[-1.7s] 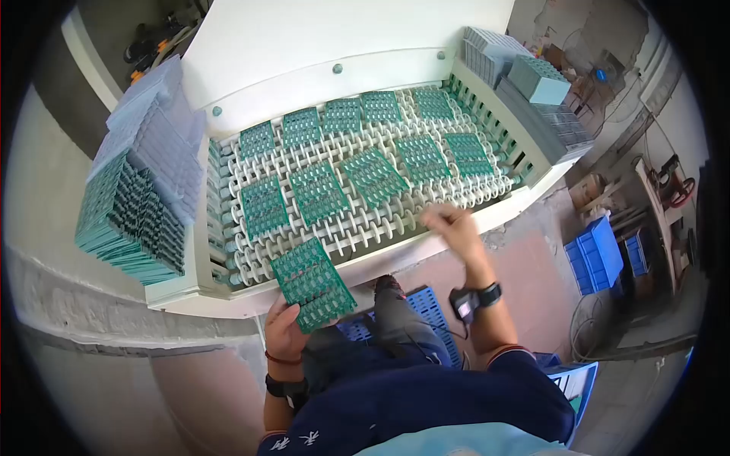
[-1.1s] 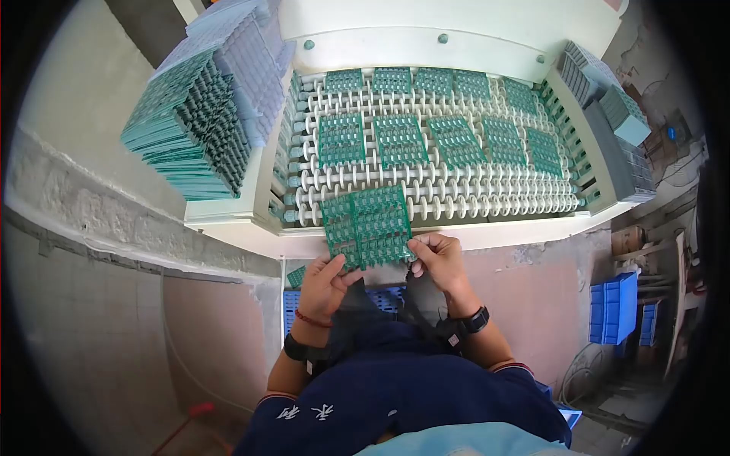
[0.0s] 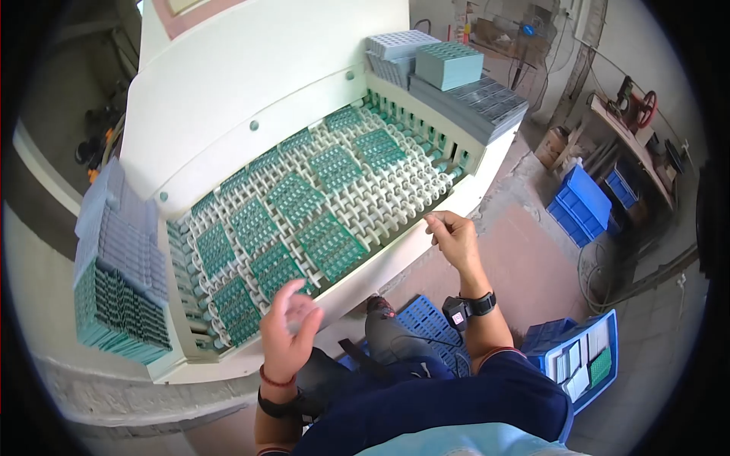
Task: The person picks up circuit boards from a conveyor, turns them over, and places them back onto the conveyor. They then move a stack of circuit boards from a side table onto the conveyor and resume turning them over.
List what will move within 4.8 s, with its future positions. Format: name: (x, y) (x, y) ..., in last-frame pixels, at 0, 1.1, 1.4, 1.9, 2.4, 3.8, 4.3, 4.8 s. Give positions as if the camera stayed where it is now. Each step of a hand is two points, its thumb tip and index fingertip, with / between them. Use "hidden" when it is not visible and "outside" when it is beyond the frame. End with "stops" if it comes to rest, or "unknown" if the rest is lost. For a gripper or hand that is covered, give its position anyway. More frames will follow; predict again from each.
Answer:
block-shaped stack of green circuit boards: (448, 65) (453, 64) (476, 78) (475, 80) (472, 88) stops
handful of green circuit boards: hidden hidden hidden hidden (470, 52) (274, 315) (277, 328) (264, 376)
green circuit board: hidden hidden hidden hidden hidden (336, 175) (303, 170) (303, 170)
left hand: (317, 309)/(303, 284) (439, 69)/(423, 81) (481, 85)/(449, 103) (454, 115)/(448, 120) (350, 197)/(357, 195) (268, 336)/(269, 309) (270, 344)/(271, 322) (262, 389)/(265, 370)
right hand: (427, 219)/(427, 219) (492, 84)/(478, 74) (514, 104)/(501, 94) (501, 96)/(467, 49) (496, 74)/(471, 33) (370, 163)/(379, 160) (323, 276)/(329, 273) (245, 318)/(252, 324)

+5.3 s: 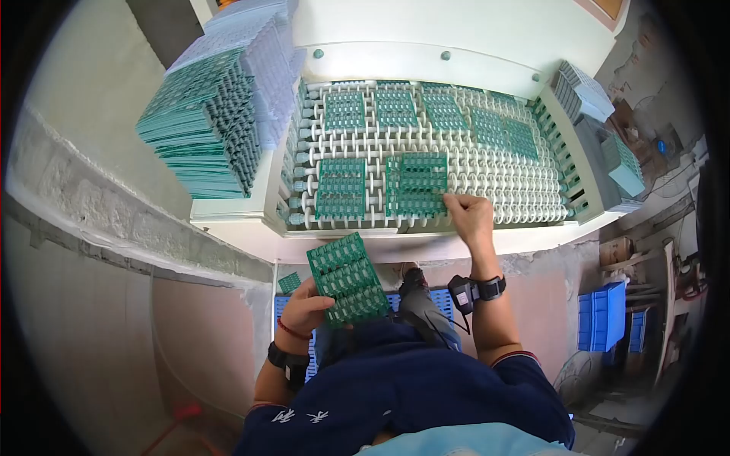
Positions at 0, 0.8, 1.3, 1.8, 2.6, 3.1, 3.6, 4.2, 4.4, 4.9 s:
handful of green circuit boards: (348, 279) (414, 239) (419, 237) (393, 255) (339, 285) (353, 282) (372, 283) (375, 283) (381, 281) (393, 255)
green circuit board: (420, 185) (456, 151) stops
green circuit board: hidden (508, 172) (504, 119) stops
green circuit board: hidden hidden (483, 209) (540, 163) (529, 134) stops
green circuit board: hidden hidden hidden hidden (341, 210) (347, 193) stops
green circuit board: hidden hidden hidden hidden hidden (404, 190) (404, 190) (404, 190) (405, 174) (403, 146)
green circuit board: hidden hidden hidden hidden hidden hidden (447, 193) (461, 170) (475, 159) (475, 159)
green circuit board: hidden hidden hidden hidden hidden (425, 195) (508, 176) stops
left hand: (332, 298)/(346, 272) (403, 251)/(408, 234) (412, 248)/(415, 232) (377, 273)/(388, 249) (327, 297)/(343, 274) (341, 294)/(357, 274) (351, 290)/(370, 272) (356, 296)/(376, 270) (360, 295)/(380, 271) (383, 265)/(387, 249)
right hand: (449, 195)/(453, 207) (514, 184)/(510, 188) (462, 234)/(458, 238) (539, 185)/(547, 181) (364, 217)/(365, 226) (453, 200)/(453, 210) (521, 198)/(522, 202) (432, 201)/(441, 178) (399, 212)/(401, 188) (435, 251)/(435, 253)

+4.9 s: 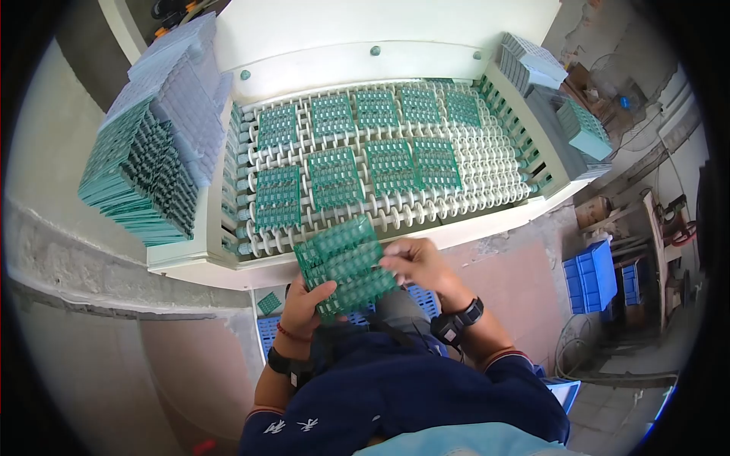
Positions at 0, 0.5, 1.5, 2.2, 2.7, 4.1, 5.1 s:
handful of green circuit boards: (341, 271) (338, 274) (283, 311) (283, 286) (325, 273) (321, 280) (317, 261)
green circuit board: (349, 258) (482, 157) (444, 96) stops
green circuit board: hidden hidden (269, 239) (292, 122) stops
green circuit board: hidden hidden hidden (356, 207) (382, 137) stops
green circuit board: hidden hidden hidden hidden (450, 180) (431, 135) (431, 135)
left hand: (331, 283)/(336, 265) (332, 289)/(338, 270) (264, 330)/(276, 301) (273, 295)/(277, 279) (313, 282)/(322, 269) (304, 296)/(322, 273) (295, 262)/(314, 264)
right hand: (383, 261)/(384, 262) (494, 163)/(503, 157) (310, 245)/(310, 250) (382, 206)/(392, 214) (465, 186)/(469, 180) (375, 242)/(378, 232) (348, 263)/(348, 266)

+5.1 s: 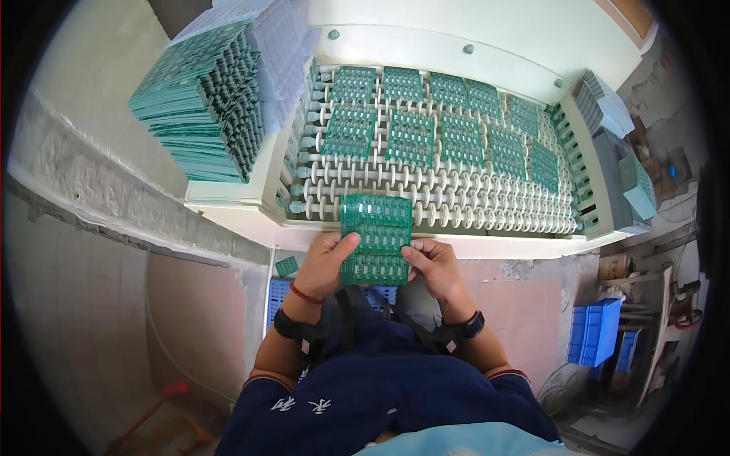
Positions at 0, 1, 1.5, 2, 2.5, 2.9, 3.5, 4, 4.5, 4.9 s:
green circuit board: hidden (440, 189) (469, 162) stops
green circuit board: hidden (535, 204) (575, 215) (492, 245) (488, 251) (506, 259) (462, 248) (396, 225) (345, 202) (384, 136)
handful of green circuit boards: hidden hidden hidden hidden hidden hidden hidden (648, 174) (644, 162) (569, 125)
left hand: (356, 235)/(372, 242) (422, 242)/(424, 208) (417, 246)/(415, 212) (397, 261)/(406, 262) (387, 263)/(397, 263) (398, 265)/(407, 265) (378, 260)/(388, 258) (347, 242)/(357, 243) (320, 213)/(301, 198) (398, 240)/(390, 217)
right hand: (404, 250)/(401, 252) (544, 212)/(548, 220) (582, 229)/(578, 234) (452, 253)/(449, 253) (588, 268)/(604, 236) (643, 209)/(648, 163) (641, 211)/(645, 180) (648, 203)/(654, 165) (646, 188)/(654, 151) (569, 163)/(574, 116)

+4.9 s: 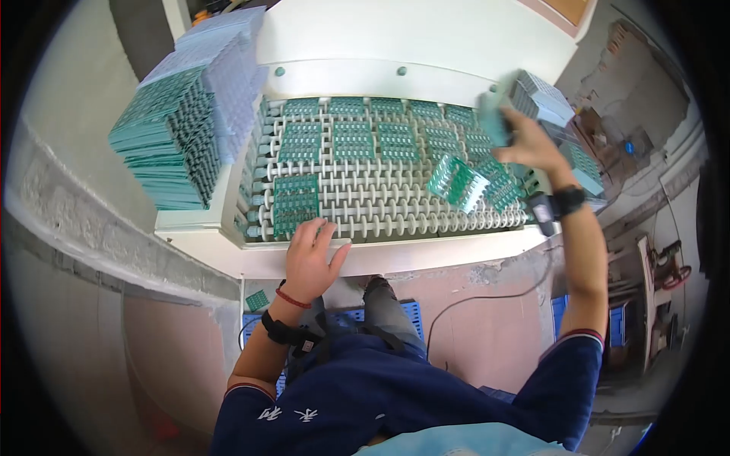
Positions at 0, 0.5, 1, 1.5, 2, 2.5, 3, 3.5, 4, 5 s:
handful of green circuit boards: (494, 120) (379, 195) (336, 232) (311, 256) (304, 263) (307, 265) (314, 266) (306, 266) (325, 226) (339, 227)
green circuit board: (457, 184) (463, 177) (453, 167) (386, 176) (361, 154) (361, 154) (361, 154) (347, 140) (339, 109) (339, 109)
green circuit board: (500, 185) (500, 185) (500, 185) (500, 185) (488, 162) (483, 159) (413, 161) (387, 124) stops
green circuit board: hidden hidden hidden hidden hidden hidden hidden hidden (336, 207) (426, 117)
left hand: (344, 247)/(333, 227) (352, 233)/(353, 202) (319, 236)/(326, 213) (294, 261)/(300, 238) (285, 266)/(292, 246) (292, 271)/(296, 251) (297, 270)/(303, 249) (289, 272)/(292, 250) (317, 233)/(316, 214) (313, 230)/(329, 211)
right hand: (498, 154)/(500, 111) (364, 212)/(380, 187) (464, 173)/(467, 157) (374, 209)/(387, 194) (500, 182)/(497, 174) (495, 188)/(492, 173) (440, 197)/(427, 179) (381, 167)/(363, 151) (367, 227)/(370, 231) (493, 151)/(496, 154)

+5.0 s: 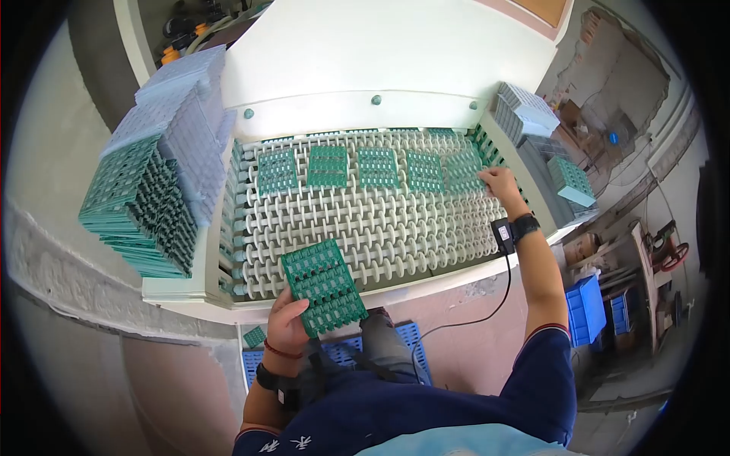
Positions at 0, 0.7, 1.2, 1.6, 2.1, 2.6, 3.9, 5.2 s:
handful of green circuit boards: (324, 287) (284, 322) (294, 312) (314, 286) (318, 300) (326, 301) (335, 302) (338, 302)
green circuit board: (463, 171) (442, 172) (442, 172) (442, 172) (442, 172) (442, 172) (442, 172) hidden
green circuit board: hidden (274, 269) (269, 225) stops
green circuit board: hidden hidden hidden (337, 248) (378, 222) stops
green circuit board: hidden hidden hidden hidden (465, 196) (480, 182) stops
green circuit board: hidden hidden hidden hidden hidden hidden (420, 232) (454, 209)
left hand: (298, 295)/(313, 271) (274, 323)/(277, 296) (280, 325)/(284, 299) (308, 291)/(308, 271) (298, 317)/(312, 285) (311, 318)/(315, 292) (316, 311)/(333, 290) (324, 303)/(332, 288)
right hand: (479, 175)/(481, 178) (302, 267)/(310, 272) (360, 227)/(364, 226) (391, 220)/(391, 227) (486, 194)/(489, 200) (375, 293)/(371, 289) (442, 228)/(445, 235) (567, 207)/(587, 186)

